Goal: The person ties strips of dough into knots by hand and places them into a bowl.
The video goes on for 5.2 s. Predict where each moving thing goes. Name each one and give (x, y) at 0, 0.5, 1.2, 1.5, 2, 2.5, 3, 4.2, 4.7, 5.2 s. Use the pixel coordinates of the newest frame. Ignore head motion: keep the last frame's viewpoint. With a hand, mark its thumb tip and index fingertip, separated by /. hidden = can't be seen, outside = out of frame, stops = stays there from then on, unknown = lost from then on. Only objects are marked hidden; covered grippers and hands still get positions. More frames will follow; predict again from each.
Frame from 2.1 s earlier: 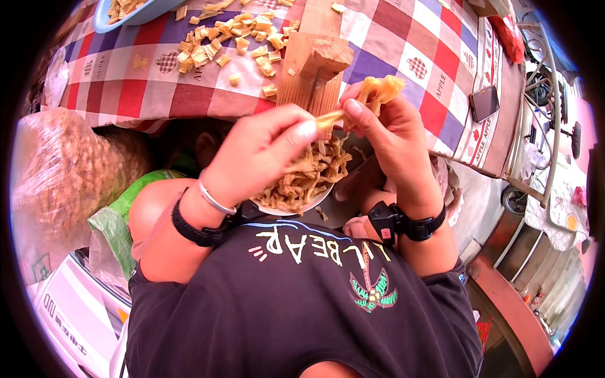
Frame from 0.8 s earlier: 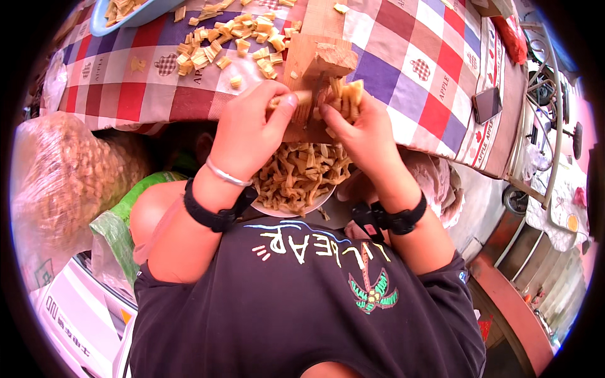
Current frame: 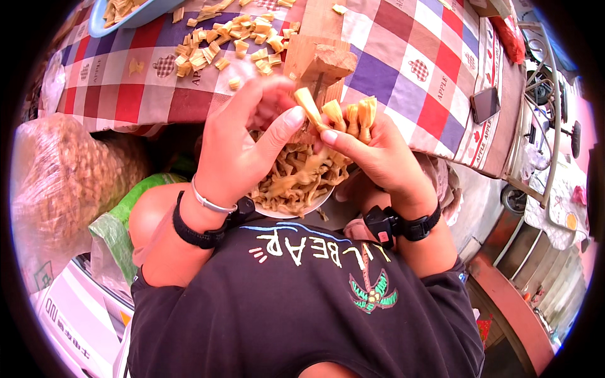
bunch of yellow dough strips: (350, 116) (359, 98) (345, 103) (368, 108) (340, 101) hidden hidden hidden hidden hidden
yellow dough strip: hidden hidden hidden hidden hidden (309, 88) (338, 107) hidden hidden hidden
yellow dough strip: hidden hidden hidden hidden hidden hidden hidden hidden (304, 210) (303, 307)
left hand: (298, 115)/(294, 99) (303, 112)/(302, 103) (276, 93)/(273, 86) (319, 130)/(311, 104) (297, 103)/(290, 93) (280, 110)/(289, 99) (303, 113)/(298, 110) unknown
right hand: (323, 135)/(316, 123) (329, 116)/(330, 104) (330, 115)/(331, 107) (341, 122)/(334, 111) (323, 107)/(334, 95) (309, 161)/(312, 139) (335, 109)/(336, 109) (321, 186)/(318, 183) (314, 217)/(314, 208) (320, 321)/(317, 292)

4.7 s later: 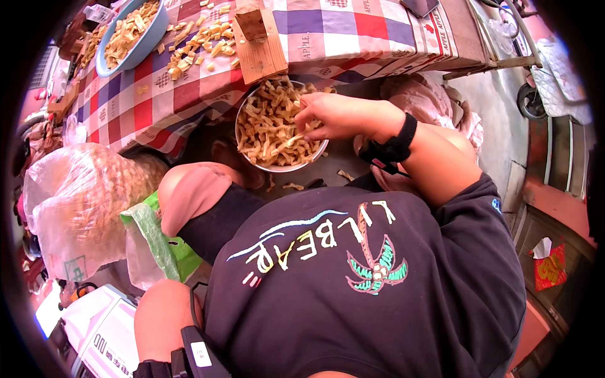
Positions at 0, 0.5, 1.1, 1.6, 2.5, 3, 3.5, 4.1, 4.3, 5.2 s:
yellow dough strip: (298, 138) (261, 137) (270, 77) (261, 55) hidden hidden hidden hidden hidden hidden
bunch of yellow dough strips: hidden hidden hidden hidden (297, 30) (296, 41) (286, 51) (287, 48) (291, 46) (285, 45)
right hand: (309, 141)/(307, 134) (283, 148)/(276, 128) (286, 74)/(293, 84) (273, 48)/(278, 48) (274, 40)/(275, 41) (277, 47)/(279, 48) (267, 60)/(267, 60) (276, 53)/(279, 52) (271, 59)/(275, 62) (268, 56)/(275, 61)

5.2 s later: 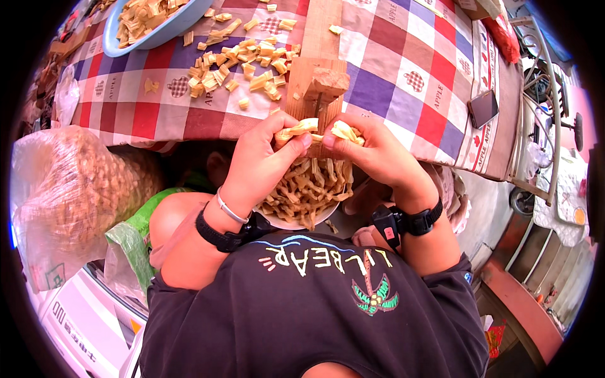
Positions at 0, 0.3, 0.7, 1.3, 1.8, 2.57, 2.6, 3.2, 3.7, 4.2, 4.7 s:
bunch of yellow dough strips: (347, 133) (347, 124) (333, 123) (355, 143) (342, 153) (349, 131) (348, 130) (349, 120) (351, 121) (362, 116) (345, 122)
left hand: (307, 139)/(304, 136) (303, 130)/(297, 123) (302, 123)/(297, 110) (304, 142)/(307, 134) (318, 150)/(317, 137) (305, 131)/(304, 125) (305, 131)/(304, 124) (307, 127)/(305, 119) (270, 107)/(275, 91) (303, 140)/(303, 139) (287, 113)/(292, 113)
right hand: (325, 142)/(326, 142) (330, 133)/(324, 128) (323, 126)/(326, 115) (330, 150)/(318, 139) (313, 168)/(310, 145) (328, 140)/(332, 133) (328, 140)/(332, 133) (333, 131)/(333, 124) (332, 130)/(333, 126) (334, 125)/(343, 116) (325, 128)/(331, 119)

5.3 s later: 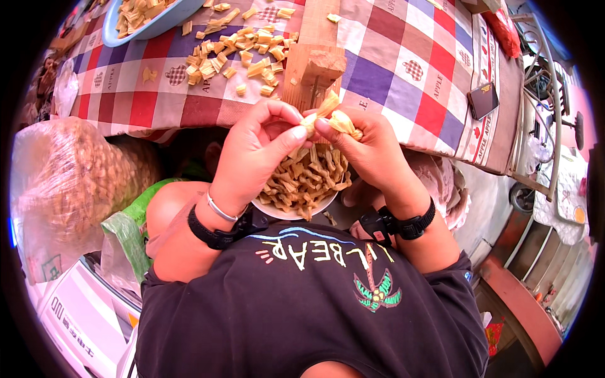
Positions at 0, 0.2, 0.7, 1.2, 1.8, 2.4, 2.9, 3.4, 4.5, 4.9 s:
bunch of yellow dough strips: (342, 125) (341, 130) (334, 154) (341, 131) (337, 112) (385, 88) (372, 73) (378, 103) hidden hidden
bunch of yellow dough strips: hidden hidden hidden hidden hidden hidden hidden hidden (279, 117) (247, 120)
left hand: (301, 128)/(300, 121) (312, 139)/(304, 137) (316, 149)/(304, 166) (301, 127)/(295, 144) (289, 99)/(288, 91) unknown
right hand: (316, 127)/(309, 126) (315, 134)/(310, 129) (318, 165)/(311, 170) (323, 143)/(326, 155) (323, 114)/(334, 121) (370, 84)/(354, 104) (361, 74)/(344, 88) (369, 107)/(336, 126) (330, 109)/(333, 105) (326, 147)/(318, 148)

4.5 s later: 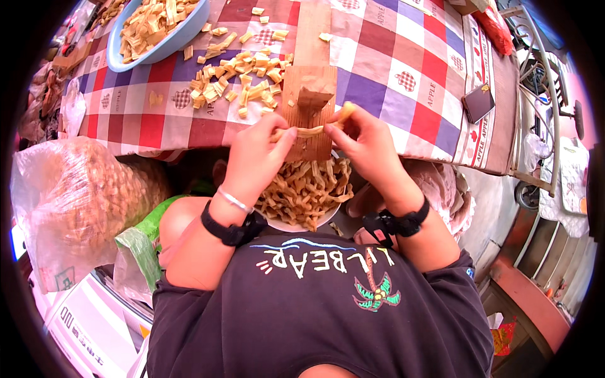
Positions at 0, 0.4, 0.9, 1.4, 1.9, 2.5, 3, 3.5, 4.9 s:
bunch of yellow dough strips: (279, 135) (249, 140) (294, 165) (278, 160) (272, 133) (272, 134) (270, 130) (281, 133) (281, 128)
left hand: (292, 131)/(282, 131) (275, 142)/(271, 144) (314, 170)/(307, 188) (304, 163)/(296, 177) (301, 140)/(298, 138) (297, 134)/(295, 127) (292, 132)/(290, 130) (301, 135)/(299, 132) (298, 129)/(291, 123)
right hand: (327, 125)/(329, 121) (322, 162)/(315, 164) (311, 194)/(309, 192) (314, 183)/(318, 194) (316, 140)/(321, 141) (323, 129)/(326, 126) (324, 130)/(314, 123) (312, 155)/(316, 167) (322, 134)/(328, 142)

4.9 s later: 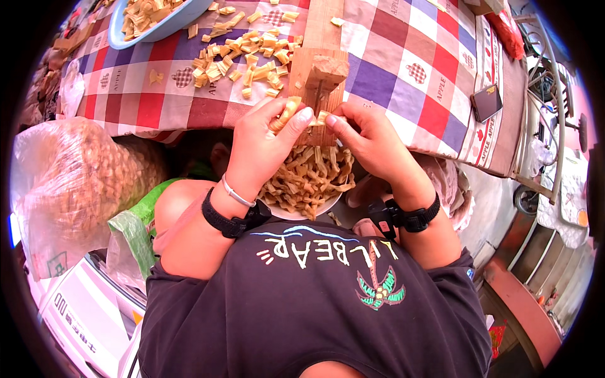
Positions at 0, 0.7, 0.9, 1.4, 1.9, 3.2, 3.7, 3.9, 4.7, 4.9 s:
bunch of yellow dough strips: (286, 112) (294, 113) (297, 112) (284, 108) (308, 124) hidden (361, 106) (356, 103) (348, 139) (360, 122)
left hand: (305, 113)/(297, 108) (307, 119)/(301, 118) (308, 117)/(300, 115) (295, 104)/(280, 111) (274, 114)/(310, 96) (303, 115)/(303, 109) (317, 144)/(321, 143) (303, 123)/(300, 118) (302, 124)/(303, 119) (306, 121)/(306, 120)
right hand: (329, 121)/(334, 130) (323, 116)/(333, 121) (325, 114)/(333, 117) (333, 112)/(336, 110) (300, 157)/(304, 136) (326, 123)/(331, 120) (339, 111)/(336, 114) (333, 105)/(334, 108) (323, 139)/(317, 142) (328, 126)/(332, 130)

